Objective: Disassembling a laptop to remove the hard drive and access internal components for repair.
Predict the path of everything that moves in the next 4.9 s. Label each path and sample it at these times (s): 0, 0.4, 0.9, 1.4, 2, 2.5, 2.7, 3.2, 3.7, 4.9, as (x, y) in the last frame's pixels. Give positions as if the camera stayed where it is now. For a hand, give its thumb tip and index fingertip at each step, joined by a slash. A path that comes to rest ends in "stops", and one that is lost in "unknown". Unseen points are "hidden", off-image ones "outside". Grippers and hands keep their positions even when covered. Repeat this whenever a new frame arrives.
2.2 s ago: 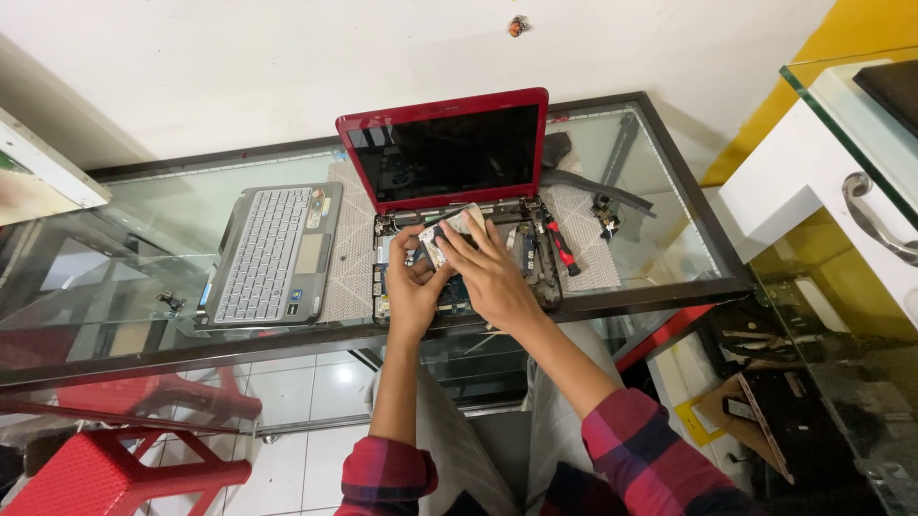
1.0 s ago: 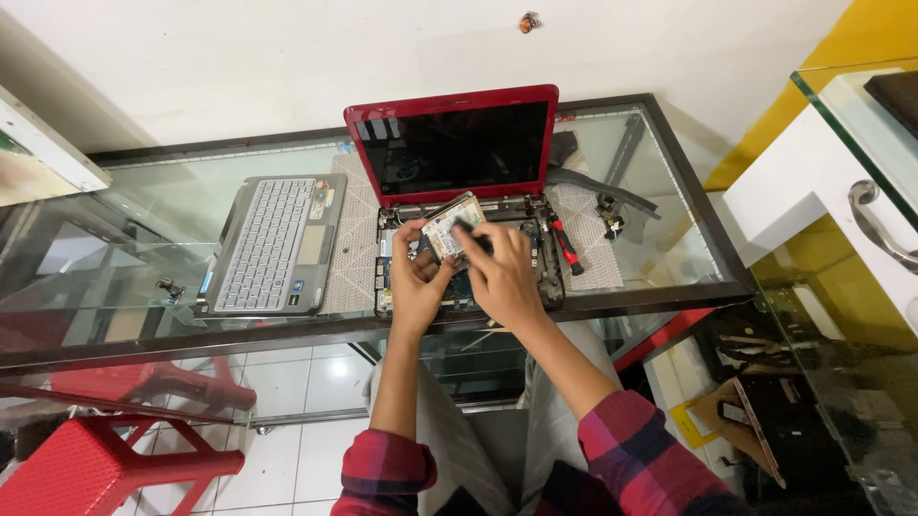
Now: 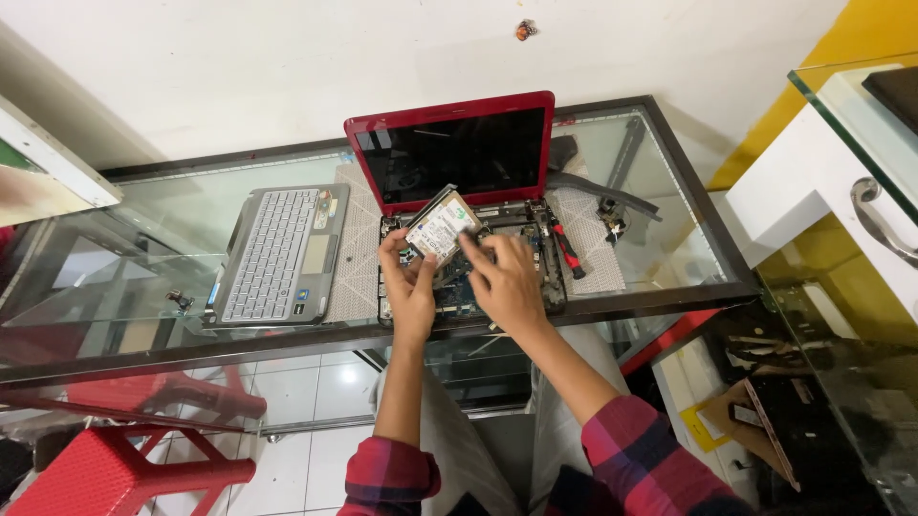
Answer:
2.5-inch laptop hard drive: (443, 228) (444, 230) (457, 242) (464, 247) (456, 239) (447, 250) (446, 249) (451, 255) stops
metal hard drive caddy with foil cover: (440, 224) (443, 228) (457, 238) (464, 244) (456, 235) (447, 247) (445, 246) (451, 253) stops
black-handled screwdriver: (488, 255) (490, 254) (499, 260) (495, 265) (474, 250) (469, 267) (466, 270) (478, 262) stops
left hand: (430, 258)/(408, 233) (432, 255)/(406, 230) (434, 251)/(429, 238) (444, 253)/(421, 235) (435, 248)/(419, 231) (423, 254)/(408, 235) (339, 238)/(331, 224) (291, 269)/(215, 265) (215, 243)/(203, 237) (188, 309)/(191, 314)
right hand: (477, 260)/(454, 243) (477, 260)/(459, 231) (488, 249)/(486, 234) (496, 248)/(484, 227) (464, 273)/(448, 247) (475, 277)/(458, 249) (460, 274)/(455, 246) (476, 263)/(474, 242) stops

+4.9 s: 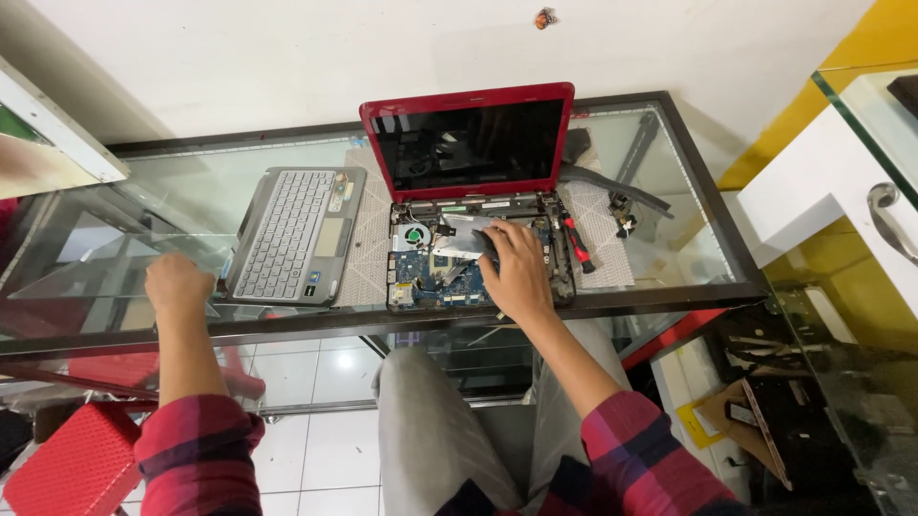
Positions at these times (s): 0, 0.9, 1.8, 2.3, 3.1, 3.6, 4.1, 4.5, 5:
black-handled screwdriver: (489, 255) (494, 252) (485, 251) (493, 249) (511, 258) (498, 255) (500, 255) (509, 257) (514, 259)
drive connector with ribbon cable: (456, 252) hidden hidden hidden (485, 242) stops
left hand: (194, 284)/(197, 290) (465, 250)/(477, 227) (460, 238)/(458, 229) (458, 239)/(455, 232) (470, 247)/(472, 240) (474, 248)/(465, 230) (471, 245)/(464, 228) (468, 245)/(463, 230) (466, 243)/(452, 226)
right hand: (484, 253)/(486, 228) (489, 248)/(488, 229) (481, 253)/(469, 232) (487, 250)/(467, 234) (510, 236)/(495, 214) (487, 246)/(478, 229) (494, 245)/(482, 230) (502, 239)/(490, 224) (516, 235)/(504, 209)

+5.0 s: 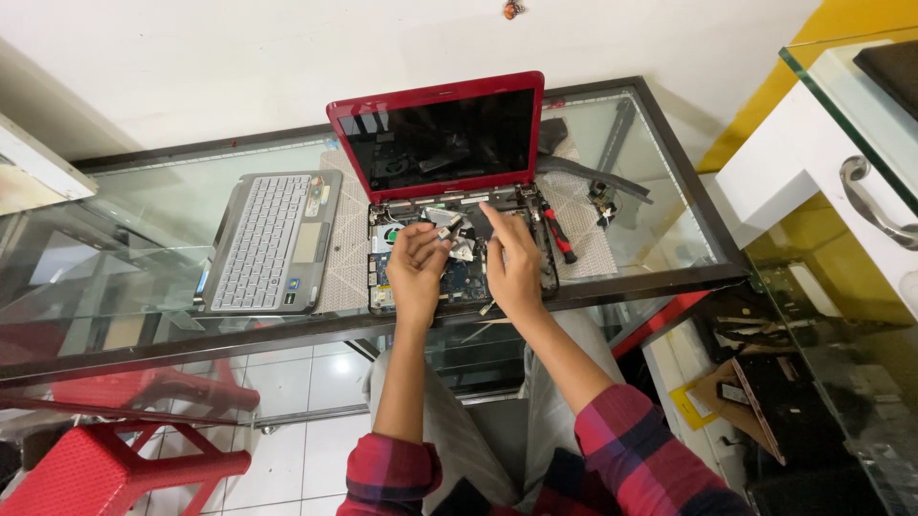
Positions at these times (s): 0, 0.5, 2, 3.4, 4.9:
small shiny metal pry tool: (443, 234) (446, 236) (460, 242) stops
left hand: (446, 244)/(431, 227) (447, 244)/(435, 233) (463, 251)/(453, 236) (460, 253)/(455, 238) (468, 263)/(459, 233)
right hand: (496, 233)/(482, 207) (472, 234)/(470, 225) (481, 235)/(482, 225) (480, 239)/(476, 236) (474, 240)/(469, 241)

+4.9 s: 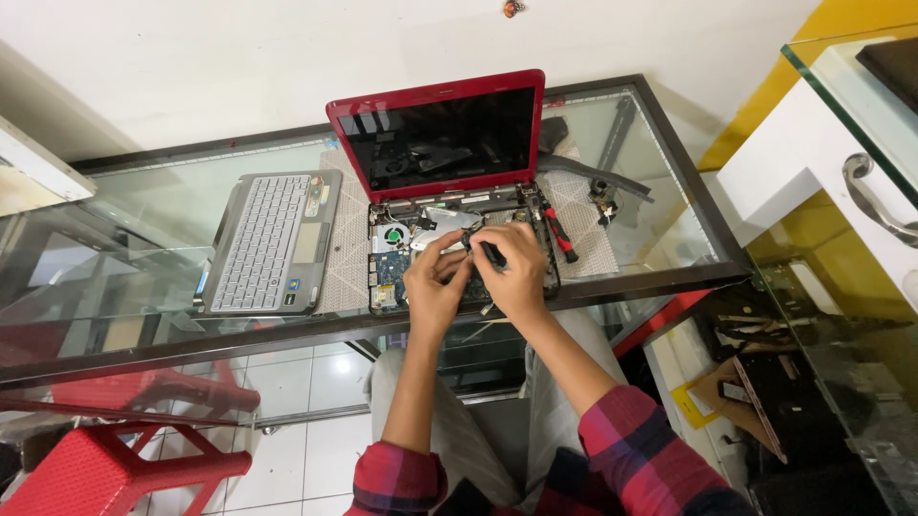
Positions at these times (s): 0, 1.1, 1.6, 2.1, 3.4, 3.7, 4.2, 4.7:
left hand: (470, 262)/(460, 232) (467, 257)/(457, 229) (469, 260)/(465, 234) (471, 256)/(453, 238) (452, 253)/(461, 255) (457, 253)/(463, 239) (476, 260)/(467, 237) (465, 257)/(462, 237)
right hand: (476, 239)/(471, 239) (493, 230)/(488, 231) (482, 236)/(477, 238) (493, 230)/(489, 228) (481, 234)/(482, 231) (487, 234)/(485, 234) (489, 229)/(487, 230) (476, 243)/(472, 239)

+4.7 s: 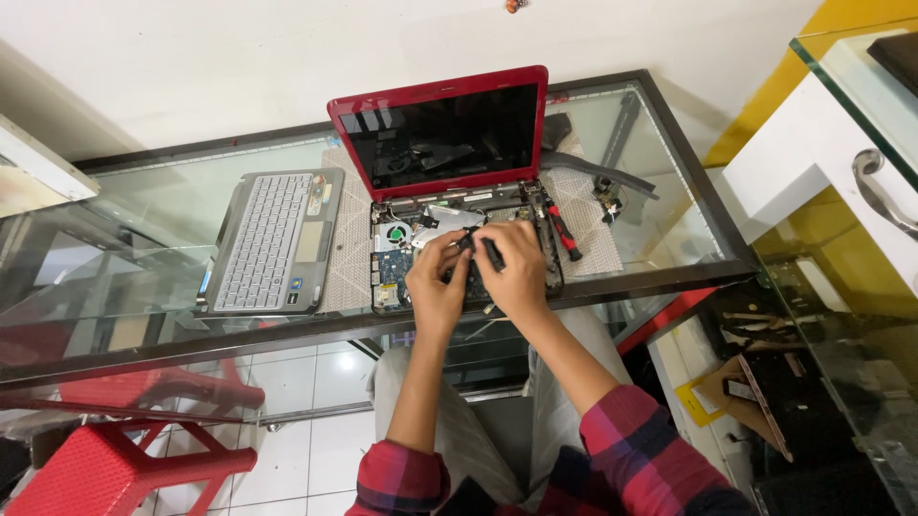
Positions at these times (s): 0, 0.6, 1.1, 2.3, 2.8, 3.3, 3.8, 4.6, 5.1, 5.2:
black-handled screwdriver: (493, 258) (502, 255) (503, 254) (502, 257) (506, 255) (513, 255) (507, 256) (507, 254) (499, 257) (492, 261)
right hand: (478, 241)/(473, 237) (486, 235)/(481, 232) (488, 234)/(483, 232) (478, 238)/(476, 238) (484, 236)/(481, 234) (498, 232)/(505, 223) (492, 235)/(491, 229) (496, 235)/(494, 232) (484, 239)/(482, 236) (474, 247)/(470, 245)

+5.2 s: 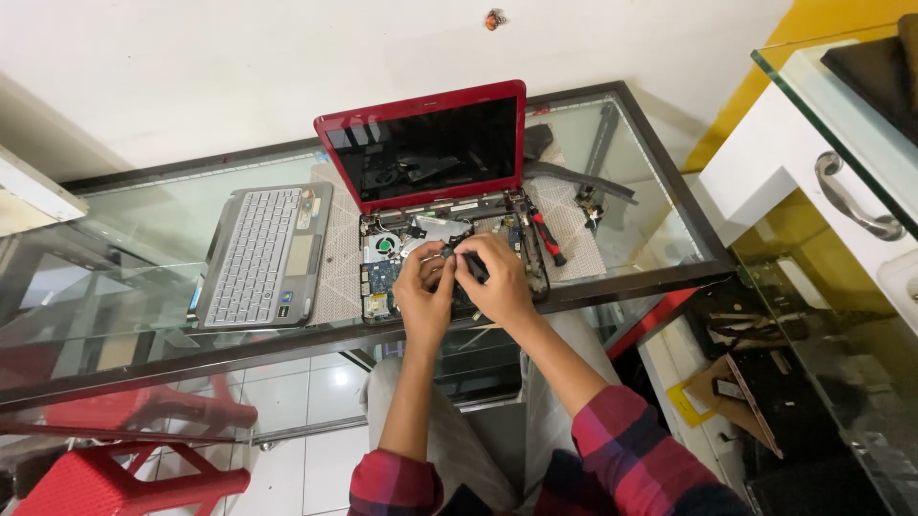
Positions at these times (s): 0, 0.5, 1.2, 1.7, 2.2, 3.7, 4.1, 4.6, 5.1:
metal hard drive caddy with foil cover: (438, 232) (440, 236) (441, 239) (441, 239) (442, 206) (415, 196) (416, 196) (426, 204) (419, 203)
black-handled screwdriver: (478, 268) (493, 258) (496, 257) (495, 255) (514, 234) (433, 231) (424, 238) (471, 244) (461, 243)
small shiny metal pry tool: (446, 251) (445, 253) (396, 257) hidden hidden hidden hidden hidden hidden
drive connector with ribbon cable: (456, 244) (452, 255) (412, 298) stops
left hand: (450, 260)/(442, 242) (448, 262)/(433, 239) (410, 244)/(387, 229) (393, 261)/(370, 229) (425, 226)/(413, 235) (398, 221)/(408, 221) (404, 227)/(400, 219) (414, 228)/(395, 209) (418, 230)/(403, 217)
right hand: (460, 255)/(456, 253) (480, 239)/(477, 236) (484, 241)/(485, 237) (483, 238)/(481, 237) (491, 212)/(495, 205) (418, 215)/(412, 214) (410, 227)/(403, 225) (457, 230)/(452, 226) (451, 237)/(449, 233)

